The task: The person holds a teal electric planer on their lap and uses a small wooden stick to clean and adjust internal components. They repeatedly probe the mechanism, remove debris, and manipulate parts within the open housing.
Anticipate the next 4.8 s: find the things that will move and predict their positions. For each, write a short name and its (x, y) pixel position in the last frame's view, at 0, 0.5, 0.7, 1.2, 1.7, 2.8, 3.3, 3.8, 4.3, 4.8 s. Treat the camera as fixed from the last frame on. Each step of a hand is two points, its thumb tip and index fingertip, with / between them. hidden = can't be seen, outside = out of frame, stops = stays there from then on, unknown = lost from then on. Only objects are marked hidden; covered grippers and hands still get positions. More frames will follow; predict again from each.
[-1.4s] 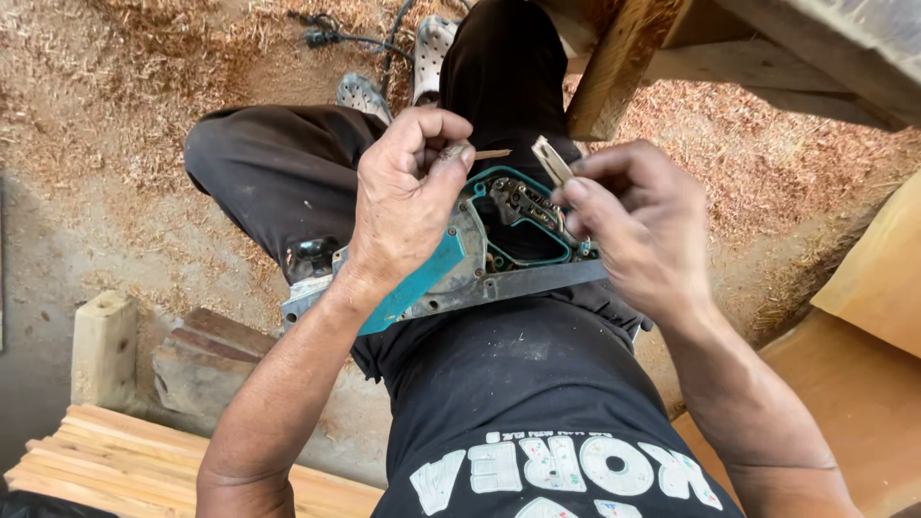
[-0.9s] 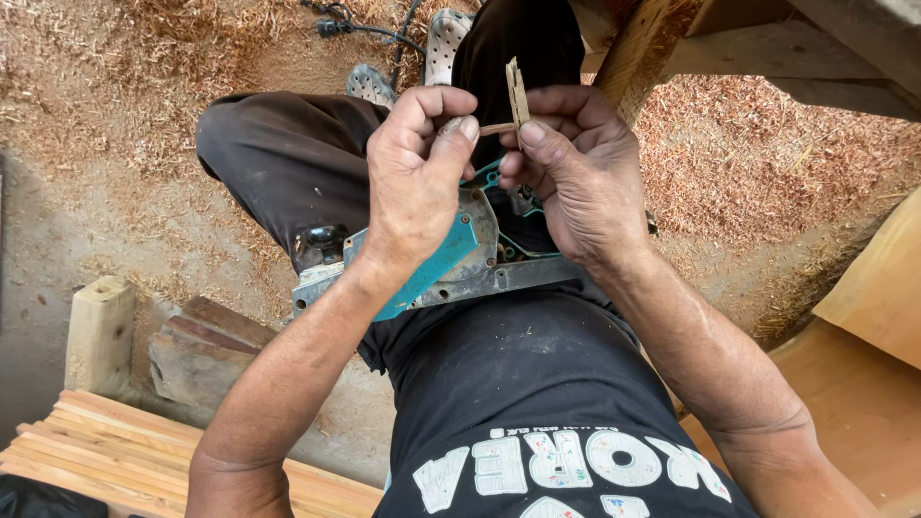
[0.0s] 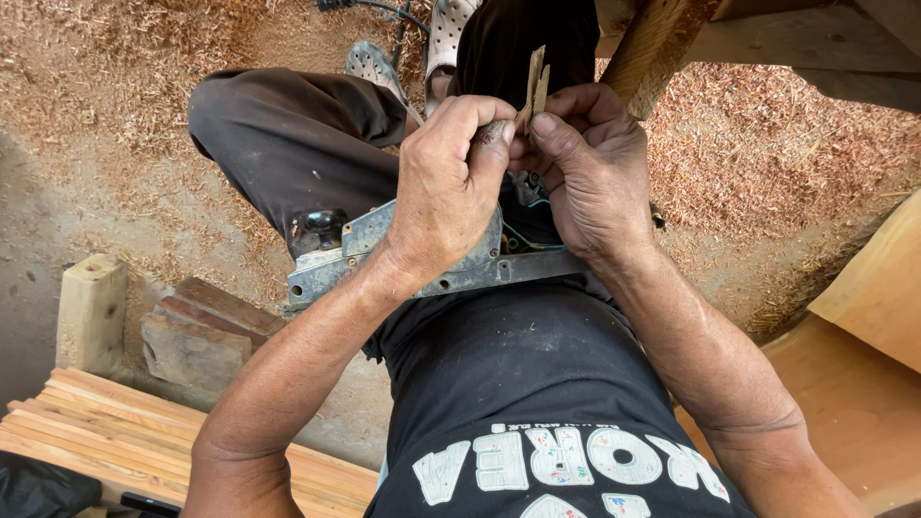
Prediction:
split flat wooden stick: (535, 89) (531, 91) (541, 101) (556, 142) (548, 165) (544, 166) (548, 153) (556, 138) (570, 129) (572, 132)
thin wooden sliver: (518, 121) (515, 121) (493, 108) (509, 116) hidden hidden hidden hidden hidden hidden
left hand: (505, 129)/(511, 115) (508, 124)/(509, 110) (486, 118)/(494, 100) (496, 117)/(500, 135) (522, 148)/(529, 130) (546, 173)/(537, 163) (543, 169)/(538, 150) (551, 156)/(548, 125) (550, 144)/(555, 127) (555, 147)/(555, 133)
right hand: (543, 119)/(553, 104) (534, 125)/(546, 109) (542, 134)/(553, 95) (565, 160)/(566, 155) (571, 173)/(562, 176) (570, 166)/(576, 161) (580, 158)/(579, 143) (583, 133)/(585, 132) (599, 132)/(598, 126) (593, 130)/(598, 127)

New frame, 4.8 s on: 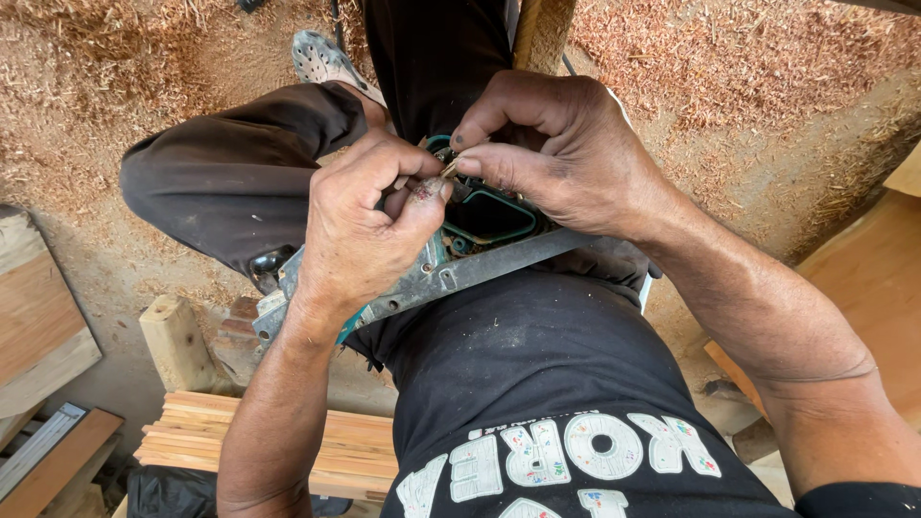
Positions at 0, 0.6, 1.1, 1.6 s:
split flat wooden stick: (449, 168) (435, 196) (412, 155) (502, 153)
left hand: (440, 184)/(432, 174) (446, 207)/(436, 205) (411, 177)/(413, 178) (400, 171)/(408, 170)
right hand: (467, 162)/(472, 158) (443, 195)/(437, 173) (425, 201)/(437, 183) (533, 151)/(533, 167)

